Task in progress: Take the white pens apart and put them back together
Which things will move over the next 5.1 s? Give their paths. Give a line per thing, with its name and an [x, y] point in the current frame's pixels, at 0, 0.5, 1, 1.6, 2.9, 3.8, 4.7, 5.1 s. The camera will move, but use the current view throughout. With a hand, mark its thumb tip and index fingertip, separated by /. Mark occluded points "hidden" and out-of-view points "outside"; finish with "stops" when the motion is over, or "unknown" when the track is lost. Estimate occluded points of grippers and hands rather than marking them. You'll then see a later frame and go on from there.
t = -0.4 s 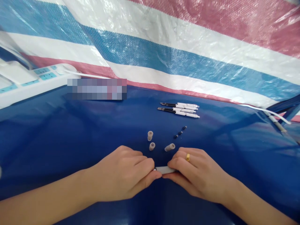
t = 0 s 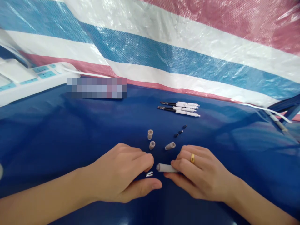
grey pen grip barrel: [167, 168] [169, 166] [191, 133] [177, 142] [176, 156] [169, 153] [169, 150] [169, 150]
small chrome pen tip: [150, 174] hidden hidden hidden hidden hidden hidden [162, 177]
left hand: [158, 180]/[143, 177] [149, 204]/[134, 191] [149, 174]/[134, 171] [133, 170]/[131, 173] [156, 174]/[161, 172] [154, 175]/[159, 177] [154, 175]/[154, 179] [162, 178]/[151, 186]
right hand: [171, 174]/[177, 175] [170, 175]/[177, 174] [188, 138]/[185, 133] [176, 147]/[172, 147] [181, 163]/[189, 166] [178, 159]/[171, 152] [180, 162]/[174, 148] [162, 184]/[163, 181]

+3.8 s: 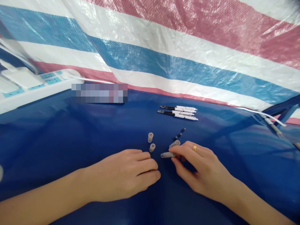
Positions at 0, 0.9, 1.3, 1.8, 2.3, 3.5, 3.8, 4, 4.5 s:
grey pen grip barrel: [150, 137] [150, 137] [150, 137] [150, 137] [150, 137] [146, 146] [148, 147] [147, 148] [148, 138]
grey pen grip barrel: [152, 148] [152, 148] [152, 148] [152, 148] [152, 148] [152, 146] [160, 145] [160, 150] [160, 150]
small chrome pen tip: hidden hidden [162, 177] [194, 130] [186, 127] [181, 131] stops
left hand: [154, 176]/[159, 178] [154, 176]/[155, 180] [162, 177]/[151, 186] [146, 158]/[150, 159] [151, 150]/[152, 131] [153, 152]/[156, 142] [152, 152]/[156, 144] [151, 155]/[155, 145] [142, 141]/[145, 141]
right hand: [177, 160]/[170, 154] [178, 163]/[173, 150] [162, 184]/[163, 182] [195, 133]/[195, 132] [188, 130]/[185, 128] [183, 135]/[179, 130] [189, 134]/[183, 128] [196, 133]/[189, 130] [188, 158]/[179, 161]

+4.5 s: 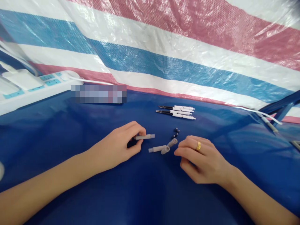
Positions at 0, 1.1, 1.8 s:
grey pen grip barrel: [146, 137] [148, 146] [148, 144]
left hand: [140, 140]/[143, 140] [150, 150]/[154, 141] [152, 149]/[153, 143]
right hand: [184, 156]/[176, 159] [184, 151]/[177, 154] [171, 156]/[165, 152]

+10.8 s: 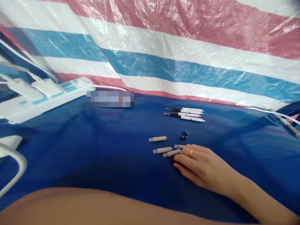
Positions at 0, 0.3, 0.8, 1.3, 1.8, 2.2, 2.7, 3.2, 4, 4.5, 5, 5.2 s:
grey pen grip barrel: [172, 153] [170, 152] [172, 153] [168, 152] [168, 169] [169, 169] [165, 149] [164, 149] [165, 150] [165, 150] [167, 148] [168, 148]
grey pen grip barrel: [158, 139] [158, 139] [160, 139] [159, 140] [159, 137] [158, 134] [160, 133] [163, 136] [164, 136] [164, 135] [165, 136] [167, 135]
grey pen grip barrel: [163, 150] [163, 150] [163, 150] [158, 146] [161, 142] [161, 139] [162, 138] [163, 140] [162, 141] [163, 140] [164, 139] [165, 139]
grey pen grip barrel: [180, 147] [180, 146] [180, 148] [178, 149] [174, 149] [171, 151] [163, 144] [163, 144] [163, 145] [163, 144] [164, 143] [166, 143]
right hand: [178, 165]/[177, 166] [181, 157]/[179, 156] [186, 152]/[183, 152] [187, 151]/[179, 150] [184, 153]/[178, 149] [183, 153]/[177, 151] [181, 160]/[171, 153] [180, 157]/[173, 152] [188, 138]/[189, 126] [183, 141]/[182, 130] stops

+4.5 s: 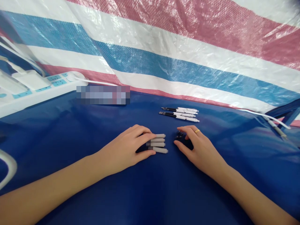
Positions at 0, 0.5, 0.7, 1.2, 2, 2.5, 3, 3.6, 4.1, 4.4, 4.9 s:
small chrome pen tip: [181, 134] [181, 136] [181, 136] [182, 136] [180, 139] [180, 141] stops
small chrome pen tip: [180, 133] [178, 134] [179, 134] [179, 134] [178, 136] stops
small chrome pen tip: [180, 137] hidden hidden hidden hidden [178, 142] stops
left hand: [151, 150]/[159, 137] [155, 148]/[161, 136] [155, 148]/[164, 135] [156, 151]/[166, 137] [156, 151]/[164, 141] [156, 152]/[164, 137] [153, 151]/[155, 135] [156, 150]/[157, 134] [152, 153]/[143, 146] [153, 150]/[145, 148] [154, 150]/[149, 147]
right hand: [177, 141]/[176, 130] [179, 140]/[175, 132] [178, 139]/[176, 132] [177, 139]/[175, 133] [176, 144]/[171, 139] [176, 144]/[173, 134] [183, 146]/[175, 137] [179, 145]/[173, 139] [176, 147]/[174, 136] [178, 147]/[175, 136] [180, 128]/[173, 122]

